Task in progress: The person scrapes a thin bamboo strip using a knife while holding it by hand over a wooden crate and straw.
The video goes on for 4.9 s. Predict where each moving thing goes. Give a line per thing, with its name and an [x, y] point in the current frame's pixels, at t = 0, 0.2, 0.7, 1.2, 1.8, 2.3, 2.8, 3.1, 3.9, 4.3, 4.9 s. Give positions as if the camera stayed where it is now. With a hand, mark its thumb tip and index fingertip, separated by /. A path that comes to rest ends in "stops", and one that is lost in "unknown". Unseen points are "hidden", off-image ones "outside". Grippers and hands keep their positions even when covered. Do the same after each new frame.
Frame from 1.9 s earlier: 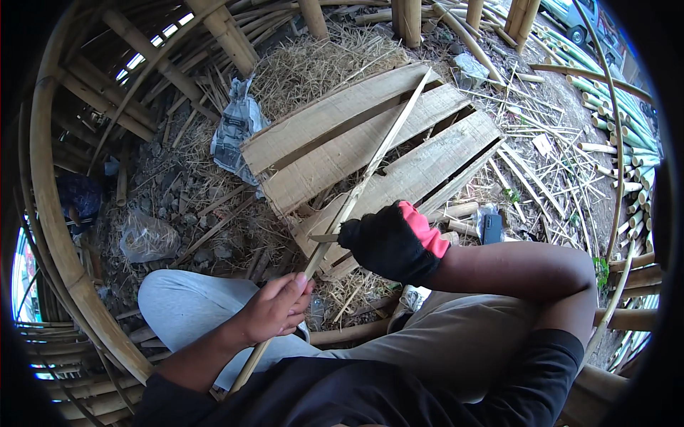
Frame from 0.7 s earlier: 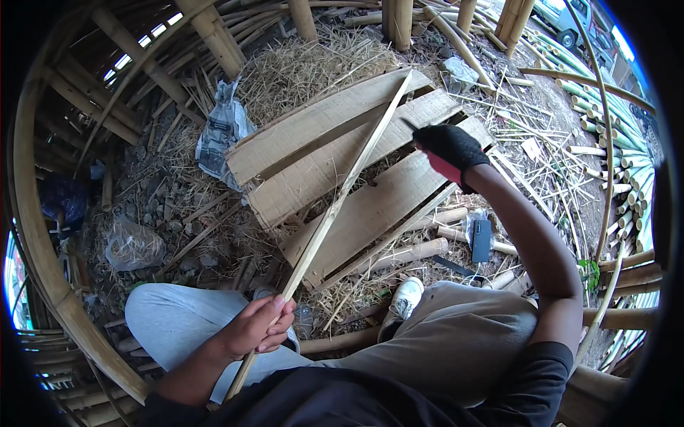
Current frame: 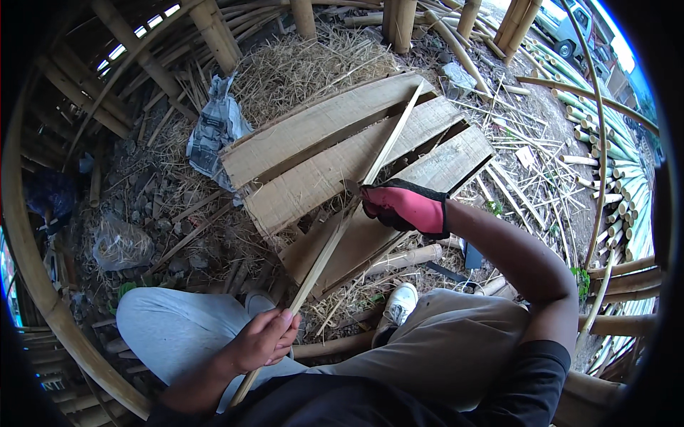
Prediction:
thin bamboo strip: [335, 237] [338, 237] [336, 234] [334, 221] [337, 207] [335, 205] [332, 215] [327, 211] [304, 275] [318, 264] [326, 273]
small knife: [357, 190] [370, 166] [368, 174] [360, 169] [350, 163] [358, 161] [367, 158] [410, 138] [322, 248] hidden hidden
left hand: [289, 308]/[297, 328] [291, 307]/[297, 326] [291, 302]/[295, 316] [287, 291]/[290, 303] [290, 274]/[283, 284] [288, 271]/[283, 279] [278, 284]/[272, 293] [272, 289]/[272, 297] [280, 279]/[301, 276] [289, 282]/[299, 301] [288, 287]/[282, 317]
right hand: [370, 191]/[375, 216] [370, 178]/[380, 201] [368, 169]/[389, 197] [344, 185]/[373, 205] [351, 148]/[374, 184] [329, 171]/[370, 199] [376, 145]/[381, 175] [418, 143]/[443, 180] [333, 261]/[342, 212] [347, 235]/[357, 207] [370, 255]/[372, 251]

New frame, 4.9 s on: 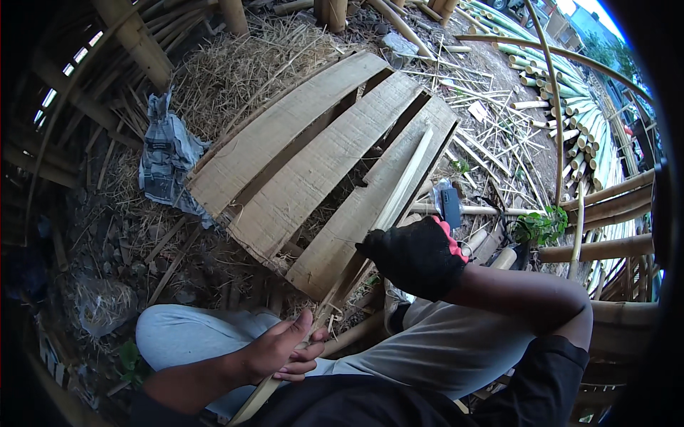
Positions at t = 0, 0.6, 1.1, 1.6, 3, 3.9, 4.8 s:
thin bamboo strip: [344, 283] [349, 290] [356, 293] [347, 302] [357, 277] [338, 316] [314, 311]
small knife: hidden [463, 170] hidden hidden [366, 244] [350, 268] [331, 248]
left hand: [311, 309]/[315, 340] [310, 326]/[311, 357] [297, 318]/[309, 366] [314, 324]/[331, 348] [335, 302]/[339, 332] [322, 328]/[328, 355] [303, 321]/[311, 350]
right hand: [379, 252]/[379, 248] [470, 171]/[470, 173] [386, 244]/[390, 236] [367, 278]/[357, 269] [390, 259]/[379, 240] [367, 263]/[376, 262] [355, 246]/[359, 245]

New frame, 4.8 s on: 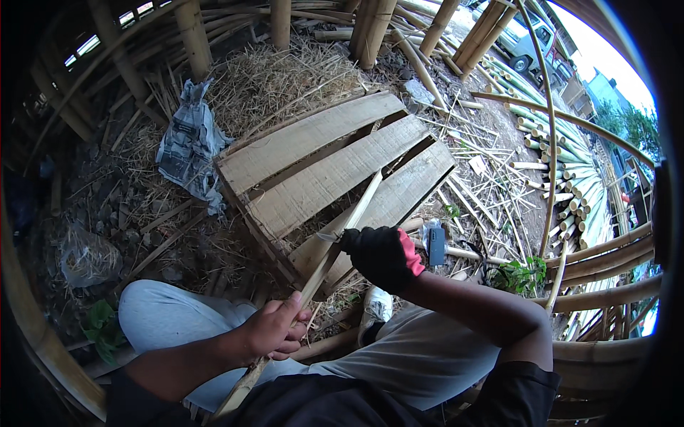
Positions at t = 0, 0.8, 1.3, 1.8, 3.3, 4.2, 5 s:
thin bamboo strip: [314, 282] [322, 274] [322, 276] [323, 262] [326, 264] [326, 257] [328, 256]
small knife: [335, 239] [357, 223] [363, 206] [370, 189] [351, 220] [390, 190] [394, 181]
left hand: [302, 289]/[303, 318] [301, 293]/[299, 322] [304, 293]/[300, 317] [302, 283]/[297, 310] [304, 281]/[302, 307] stops
right hand: [355, 241]/[358, 241] [375, 236]/[370, 231] [340, 237]/[363, 251] [375, 193]/[375, 221] [353, 219]/[344, 237] [400, 194]/[399, 210] [393, 194]/[392, 206]

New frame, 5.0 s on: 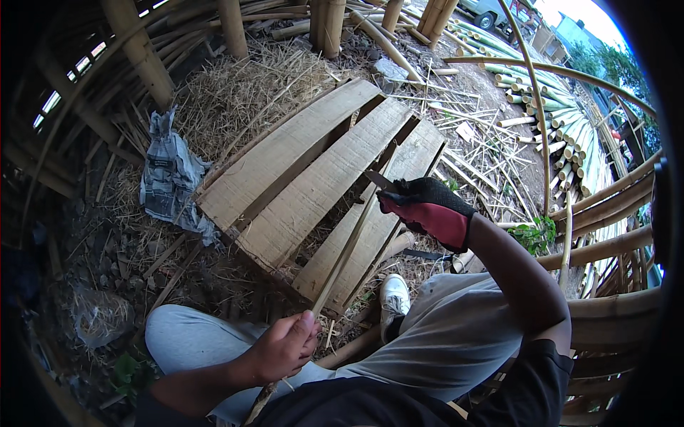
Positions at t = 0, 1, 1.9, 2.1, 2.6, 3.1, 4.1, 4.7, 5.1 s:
thin bamboo strip: [330, 283] [311, 284] [308, 293] [283, 268] [271, 264] [283, 261] [310, 295] stops
small knife: [385, 184] [367, 310] [347, 335] [357, 307] [338, 253] [381, 158] [328, 238] stops
left hand: [311, 310]/[313, 336] [319, 315]/[323, 326] [327, 317]/[325, 324] [299, 296]/[302, 300] [290, 284]/[301, 275] [292, 287]/[307, 283] [299, 298]/[314, 323] [305, 297]/[310, 323] [303, 299]/[308, 326]
right hand: [386, 200]/[388, 211] [350, 284]/[379, 309] [331, 308]/[354, 331] [350, 279]/[374, 305] [344, 265]/[346, 282] [376, 171]/[364, 176] [355, 245]/[343, 236] [351, 244]/[360, 243] [356, 244]/[357, 237]

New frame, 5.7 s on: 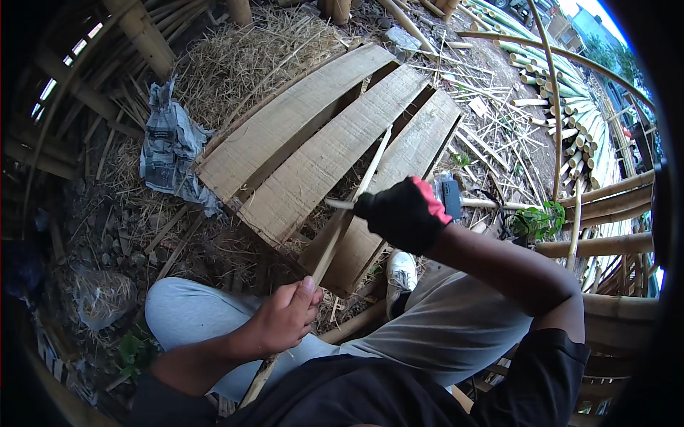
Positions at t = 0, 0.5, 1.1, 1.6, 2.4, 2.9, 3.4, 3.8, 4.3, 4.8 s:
thin bamboo strip: [322, 265] [325, 264] [320, 266] [315, 268] [340, 280] [345, 286] [343, 293] stops
small knife: [346, 206] [371, 164] [382, 151] [427, 121] [383, 166] [371, 226] [354, 256] [376, 204] [380, 206] [368, 216]
right hand: [372, 207]/[373, 205] [382, 180]/[384, 179] [391, 158]/[393, 161] [440, 137]/[438, 135] [396, 169]/[390, 158] [391, 234]/[386, 228] [371, 259]/[373, 256] [387, 213]/[386, 211] [391, 217]/[390, 213] [386, 224]/[385, 221]

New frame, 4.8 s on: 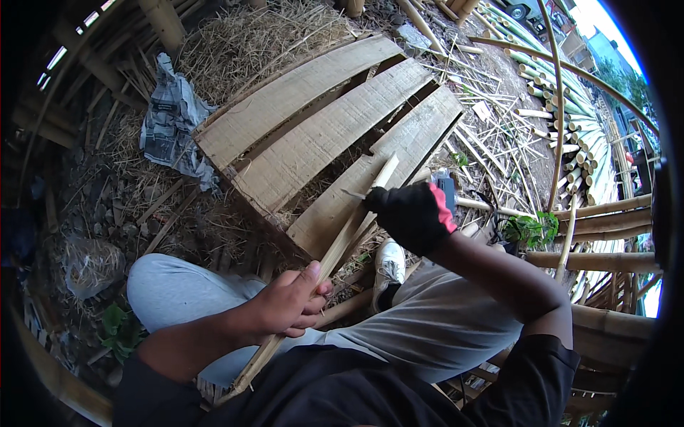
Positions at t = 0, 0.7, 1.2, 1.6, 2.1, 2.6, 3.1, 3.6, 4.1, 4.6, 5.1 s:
thin bamboo strip: [326, 266] [332, 264] [324, 261] [325, 261] [329, 263] [330, 260] [333, 262] [331, 261] [309, 256] stops
small knife: [360, 196] [354, 212] hidden hidden hidden hidden hidden hidden [415, 113] [396, 137] [375, 146]
left hand: [319, 263]/[322, 296] [325, 260]/[326, 292] [316, 256]/[319, 290] [318, 260]/[319, 293] [318, 262]/[318, 295] [320, 264]/[320, 297] [323, 263]/[323, 296] [323, 260]/[324, 293] [297, 260]/[301, 298] stops
right hand: [377, 205]/[377, 202] [384, 205]/[385, 204] [390, 192]/[367, 163] [383, 191]/[357, 174] [386, 194]/[353, 180] [392, 183]/[358, 174] [387, 190]/[356, 181] [399, 177]/[362, 174] [438, 133]/[429, 140] [437, 150]/[413, 159] [400, 179]/[380, 128]

